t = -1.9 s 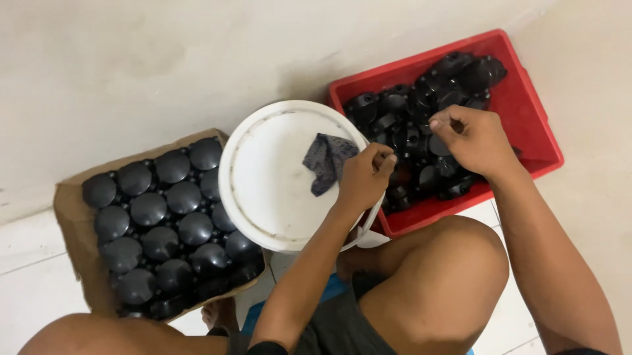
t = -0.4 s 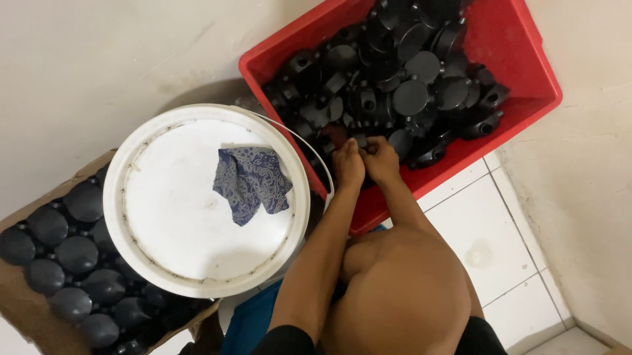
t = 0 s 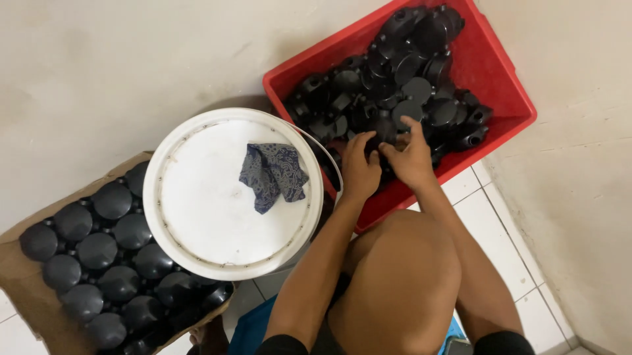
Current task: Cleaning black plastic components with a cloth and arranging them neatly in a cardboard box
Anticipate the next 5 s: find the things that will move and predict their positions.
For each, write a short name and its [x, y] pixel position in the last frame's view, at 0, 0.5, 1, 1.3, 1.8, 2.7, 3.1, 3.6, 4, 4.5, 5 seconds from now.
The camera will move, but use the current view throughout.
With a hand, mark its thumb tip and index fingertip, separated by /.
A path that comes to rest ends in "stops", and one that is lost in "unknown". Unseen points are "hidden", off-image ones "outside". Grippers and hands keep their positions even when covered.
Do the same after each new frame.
blue patterned cloth: [273, 175] [266, 176] [260, 177] [210, 217] [209, 180] [231, 188] [216, 178] [230, 176] [189, 219] [217, 193] [215, 158]
round black plastic component: [381, 137] [76, 311] [26, 339] outside outside outside outside outside stops
left hand: [372, 154]/[372, 132] [299, 178]/[241, 124] [221, 235]/[180, 181] [217, 235]/[174, 182] [215, 233]/[158, 182] [218, 230]/[171, 180] [217, 231]/[171, 182] [210, 240]/[160, 184] [185, 218]/[186, 210] [181, 228]/[187, 219] [142, 202]/[151, 205]
right hand: [382, 145]/[400, 122] [326, 145]/[318, 123] [270, 173]/[262, 162] [223, 225]/[210, 219] [211, 195]/[207, 179] [232, 133]/[212, 150] [203, 185]/[193, 170] [224, 170]/[214, 135] [186, 250]/[146, 199] [219, 170]/[215, 165] [282, 111]/[280, 107]

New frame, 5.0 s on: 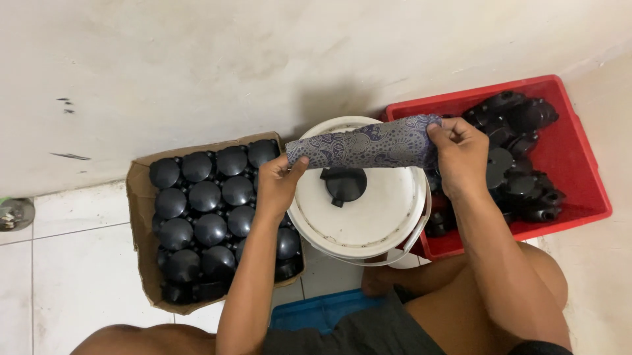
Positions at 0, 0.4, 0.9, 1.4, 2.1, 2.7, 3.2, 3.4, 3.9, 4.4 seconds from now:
blue patterned cloth: [364, 146] [338, 157] [345, 160] [340, 167] [354, 178] [350, 194] [349, 202] [348, 199] [357, 188] [350, 175]
left hand: [307, 159]/[311, 163] [349, 175]/[346, 170] [334, 168]/[336, 161] [332, 168]/[334, 163] [341, 174]/[333, 147] [346, 175]/[350, 175] [345, 178]/[351, 176] [341, 175]/[347, 173] [348, 196]/[345, 186] [313, 164]/[321, 176]
right hand: [432, 127]/[432, 124] [362, 162]/[357, 155] [368, 162]/[363, 157] [358, 167]/[353, 162] [364, 166]/[356, 169] [357, 178]/[358, 170] [355, 181]/[353, 176] [355, 182]/[356, 178] [374, 164]/[377, 154] [393, 151]/[394, 145]

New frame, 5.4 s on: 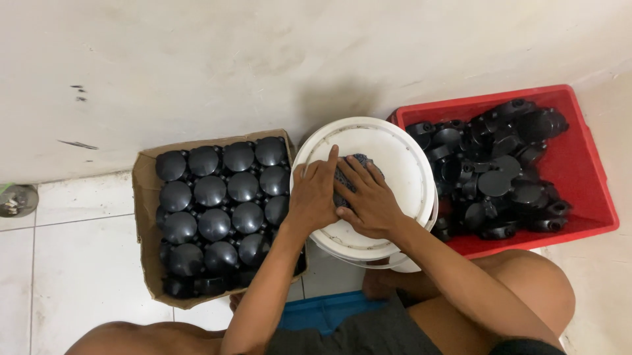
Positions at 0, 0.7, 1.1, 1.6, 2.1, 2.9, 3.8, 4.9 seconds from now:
blue patterned cloth: [355, 175] [358, 173] [356, 178] [351, 172] [367, 173] [368, 186] [372, 204] [394, 170]
round black plastic component: [345, 179] [346, 182] [348, 183] [350, 180] [354, 180] [359, 175] [359, 173] [353, 170]
left hand: [339, 197]/[336, 147] [339, 200]/[327, 146] [340, 199]/[327, 145] [350, 197]/[330, 145] [351, 201]/[337, 150] [359, 200]/[342, 159] [357, 200]/[343, 157] [350, 198]/[352, 164]
right hand: [332, 210]/[329, 180] [332, 215]/[332, 174] [341, 211]/[346, 171] [350, 180]/[359, 153] [362, 180]/[376, 161] [368, 199]/[379, 177] [382, 188]/[380, 179] [399, 150]/[392, 152]

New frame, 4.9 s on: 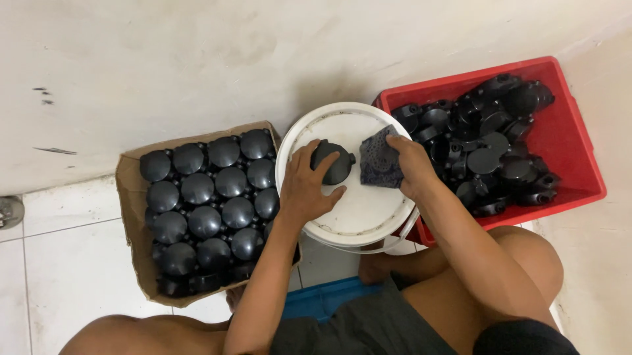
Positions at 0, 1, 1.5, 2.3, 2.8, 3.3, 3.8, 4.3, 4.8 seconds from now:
blue patterned cloth: [380, 159] [368, 179] [366, 158] [344, 158] [343, 161] [338, 159] [349, 147] [370, 144] [363, 152]
round black plastic component: [332, 163] [332, 175] [328, 170] [320, 170] [317, 170] [314, 164] [315, 165] stops
left hand: [338, 191]/[338, 156] [340, 195]/[337, 159] [339, 180]/[329, 149] [334, 176]/[323, 152] [330, 176]/[319, 153] [325, 174]/[315, 149] [326, 173]/[310, 148] [325, 171]/[312, 147] [328, 173]/[315, 150]
right hand: [383, 139]/[377, 141] [353, 189]/[358, 190] [350, 164]/[351, 167] [350, 193]/[336, 155] [346, 194]/[333, 159] [336, 194]/[329, 159] [347, 172]/[344, 138] [383, 135]/[364, 130] [371, 148]/[370, 144]

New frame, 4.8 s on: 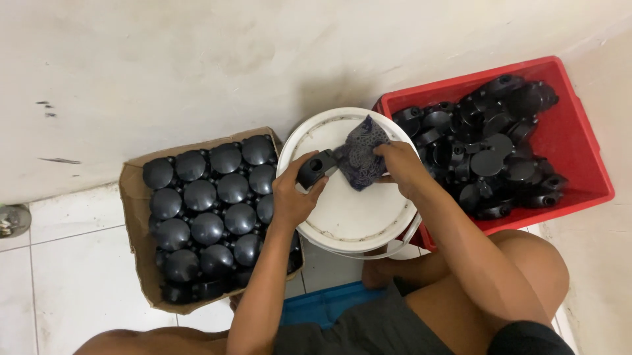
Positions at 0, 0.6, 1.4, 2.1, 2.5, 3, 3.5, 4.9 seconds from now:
blue patterned cloth: [362, 154] [354, 155] [352, 159] [349, 153] [357, 150] [373, 146] [358, 160] [326, 157]
left hand: [326, 175]/[314, 152] [330, 182]/[323, 157] [333, 181]/[324, 159] [332, 181]/[321, 160] [331, 181]/[317, 163] [323, 176]/[306, 160] [323, 181]/[308, 162] [331, 186]/[311, 136]
right hand: [370, 149]/[370, 145] [350, 168]/[348, 170] [340, 169]/[352, 188] [345, 164]/[356, 182] [349, 172]/[342, 161] [366, 167]/[354, 162] [345, 175]/[351, 180] [329, 212]/[324, 169]

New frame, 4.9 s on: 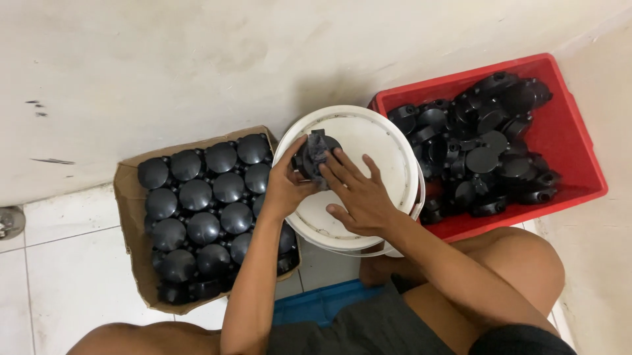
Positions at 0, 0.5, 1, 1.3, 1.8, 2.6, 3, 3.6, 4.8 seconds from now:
blue patterned cloth: [319, 154] [321, 151] [323, 151] [353, 146] [356, 158] stops
round black plastic component: [318, 159] [314, 158] [315, 162] [319, 157] [319, 159] [220, 174] [158, 198] [121, 197] [128, 198]
left hand: [324, 183]/[304, 134] [322, 184]/[301, 133] [324, 189]/[305, 140] [326, 184]/[302, 135] [323, 177]/[300, 145] [211, 182]/[207, 177] [158, 208]/[164, 206] [129, 215]/[127, 213] [120, 219]/[118, 213]
right hand: [322, 208]/[317, 166] [322, 202]/[320, 161] [328, 196]/[320, 160] [350, 171]/[353, 151] [333, 182]/[331, 160] [230, 181]/[230, 165] [158, 200]/[165, 187] [119, 192]/[132, 182] [141, 208]/[144, 201]

